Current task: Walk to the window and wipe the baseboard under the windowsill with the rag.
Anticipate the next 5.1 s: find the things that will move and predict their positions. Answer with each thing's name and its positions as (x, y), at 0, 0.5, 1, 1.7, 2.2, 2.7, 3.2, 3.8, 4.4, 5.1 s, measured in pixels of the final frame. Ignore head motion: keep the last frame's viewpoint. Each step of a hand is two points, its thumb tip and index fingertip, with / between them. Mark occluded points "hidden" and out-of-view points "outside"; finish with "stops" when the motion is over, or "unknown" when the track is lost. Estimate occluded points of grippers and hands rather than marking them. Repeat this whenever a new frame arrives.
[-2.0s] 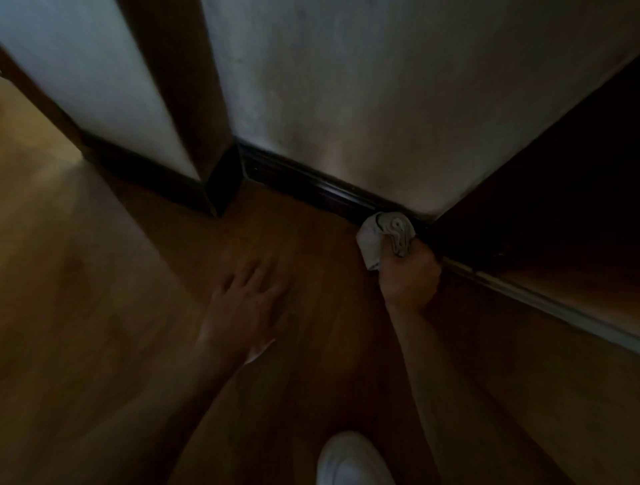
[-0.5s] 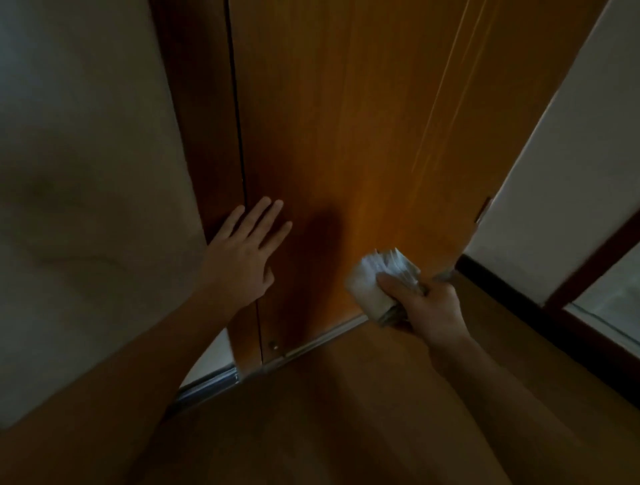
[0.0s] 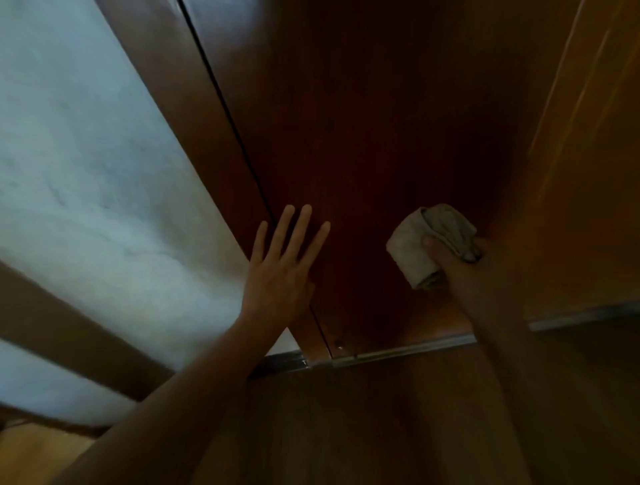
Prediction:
folded gray rag: (430, 243) (515, 212) outside outside outside outside outside outside outside outside
left hand: (308, 277)/(319, 223) (361, 292)/(392, 232) (614, 377)/outside (633, 386)/outside (626, 388)/outside (625, 389)/outside (624, 390)/outside (623, 390)/outside (627, 392)/outside (624, 390)/outside
right hand: (425, 239)/(437, 238) (526, 205)/(522, 202) outside outside outside outside outside outside outside outside

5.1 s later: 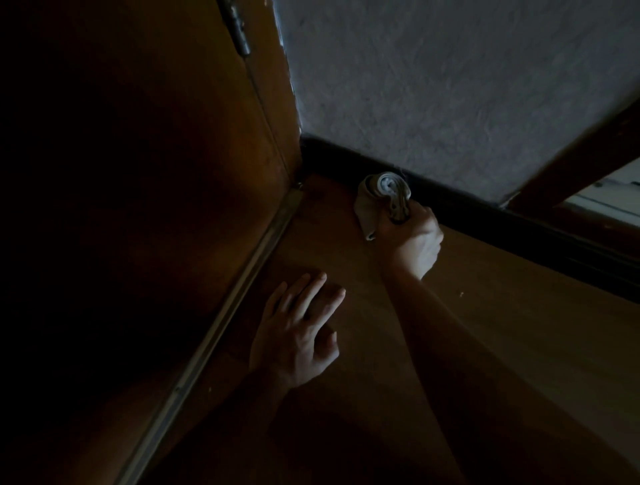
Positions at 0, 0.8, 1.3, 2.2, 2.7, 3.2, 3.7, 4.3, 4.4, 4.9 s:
folded gray rag: (382, 201) (424, 220) (415, 216) (462, 234) (444, 226) (506, 253) (500, 249) (460, 234) (454, 232) (537, 264)
left hand: (332, 336)/(338, 289) (333, 335)/(338, 291) (333, 334)/(338, 291) (352, 341)/(354, 296) (354, 341)/(355, 296) (399, 346)/(398, 295) (410, 349)/(404, 303) (412, 350)/(407, 301) (413, 351)/(408, 301) (430, 360)/(428, 310)
right hand: (393, 207)/(397, 212) (437, 226)/(438, 230) (422, 221)/(427, 227) (471, 241)/(477, 244) (455, 233)/(457, 239) (522, 262)/(522, 265) (510, 256)/(515, 263) (465, 239)/(468, 238) (458, 237)/(461, 234) (548, 274)/(555, 278)

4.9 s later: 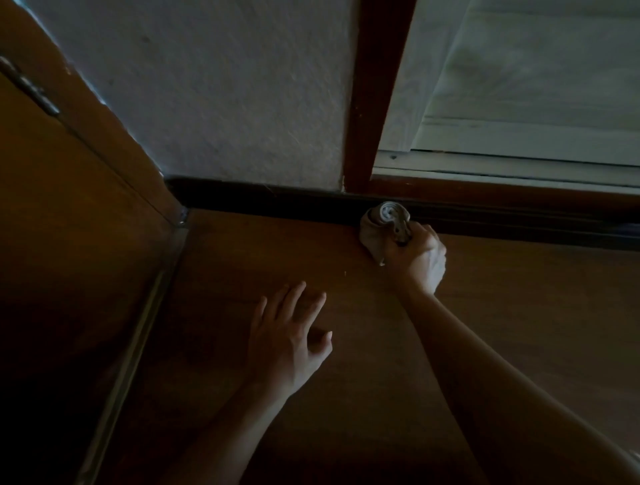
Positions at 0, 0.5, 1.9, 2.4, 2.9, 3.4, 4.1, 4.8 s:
folded gray rag: (384, 228) (368, 226) (430, 232) (392, 229) (377, 227) (441, 234) (423, 231) (469, 237)
left hand: (331, 336)/(320, 294) (334, 334)/(323, 292) (395, 332)/(384, 287) (392, 335)/(386, 293) (386, 340)/(380, 302) (394, 336)/(386, 293) (411, 334)/(400, 296) (414, 331)/(403, 290)
right hand: (392, 233)/(400, 235) (372, 228)/(380, 232) (439, 236)/(445, 237) (395, 230)/(404, 235) (384, 234)/(392, 232) (450, 239)/(457, 239) (434, 233)/(432, 233) (478, 242)/(485, 242)

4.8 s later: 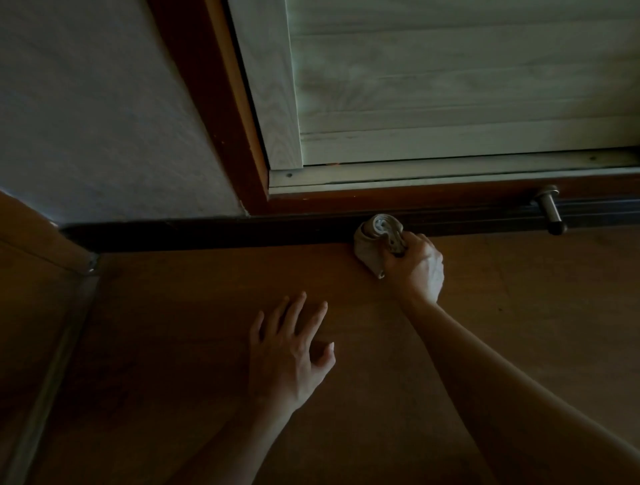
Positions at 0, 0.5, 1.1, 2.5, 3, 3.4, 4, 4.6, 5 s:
folded gray rag: (379, 241) (389, 240) (343, 242) (399, 239) (411, 239) (423, 239) (449, 237) (418, 238) (397, 241)
left hand: (334, 345)/(323, 304) (334, 344)/(323, 300) (333, 344)/(322, 299) (373, 330)/(365, 293) (381, 317)/(374, 281) (381, 320)/(371, 285) (380, 323)/(369, 290) (382, 323)/(375, 285) (373, 326)/(369, 285)
right hand: (386, 245)/(395, 244) (398, 243)/(408, 241) (354, 247)/(360, 243) (407, 243)/(414, 242) (419, 241)/(426, 243) (432, 242)/(436, 241) (457, 238)/(464, 240) (427, 242)/(433, 241) (404, 244)/(410, 241)

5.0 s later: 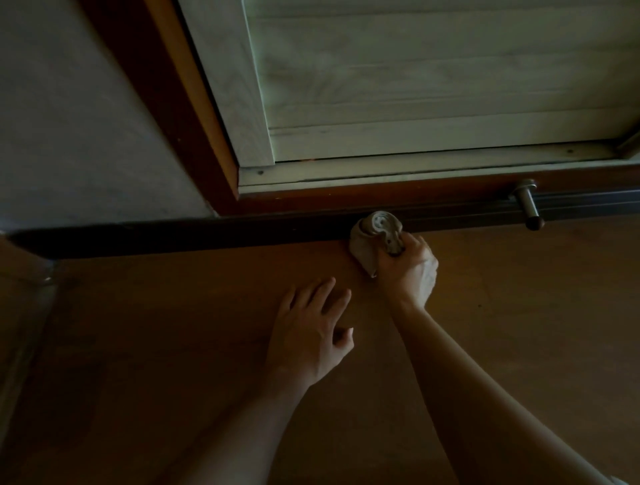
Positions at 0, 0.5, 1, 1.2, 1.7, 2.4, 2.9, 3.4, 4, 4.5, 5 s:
folded gray rag: (376, 239) (432, 235) (437, 233) (471, 232) (457, 232) (423, 234) (489, 229) (437, 234) (541, 226) (516, 227) (562, 223)
left hand: (352, 328)/(348, 286) (366, 323)/(356, 282) (377, 317)/(366, 275) (380, 315)/(367, 275) (380, 315)/(368, 274) (392, 311)/(378, 269) (401, 308)/(386, 266) (401, 308)/(385, 265) (481, 314)/(467, 267) (495, 302)/(474, 268) (495, 302)/(475, 266)
right hand: (383, 243)/(389, 239) (439, 234)/(447, 234) (444, 234)/(450, 235) (480, 237)/(483, 240) (468, 235)/(470, 239) (431, 239)/(435, 236) (504, 231)/(501, 236) (447, 237)/(449, 238) (550, 230)/(550, 234) (529, 232)/(528, 232) (571, 223)/(574, 225)

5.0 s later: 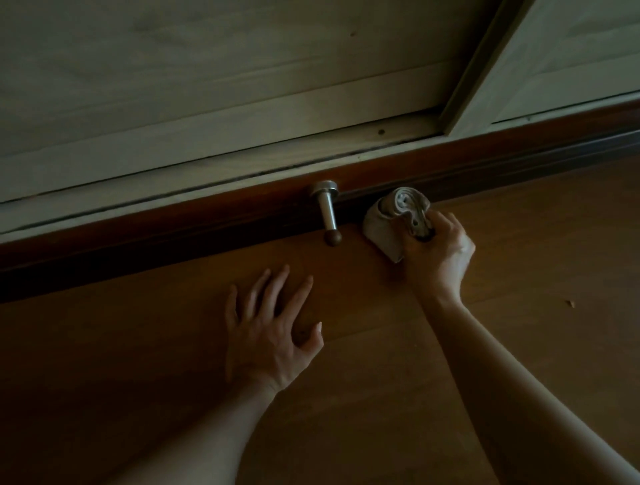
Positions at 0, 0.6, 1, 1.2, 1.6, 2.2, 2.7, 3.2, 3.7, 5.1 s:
folded gray rag: (396, 219) (400, 217) (421, 213) (417, 214) (414, 215) (357, 228) (407, 215) (427, 210) (414, 215) (501, 196)
left hand: (319, 326)/(307, 281) (316, 325)/(306, 280) (317, 324)/(306, 280) (317, 323)/(306, 279) (316, 324)/(306, 278) (314, 323)/(304, 280) (323, 314)/(303, 282) (382, 301)/(372, 263) stops
right hand: (402, 220)/(412, 219) (408, 218)/(415, 221) (431, 214)/(438, 217) (427, 217)/(432, 220) (422, 216)/(430, 216) (361, 230)/(368, 225) (414, 216)/(421, 210) (437, 213)/(444, 206) (422, 213)/(427, 205) (510, 195)/(515, 196)

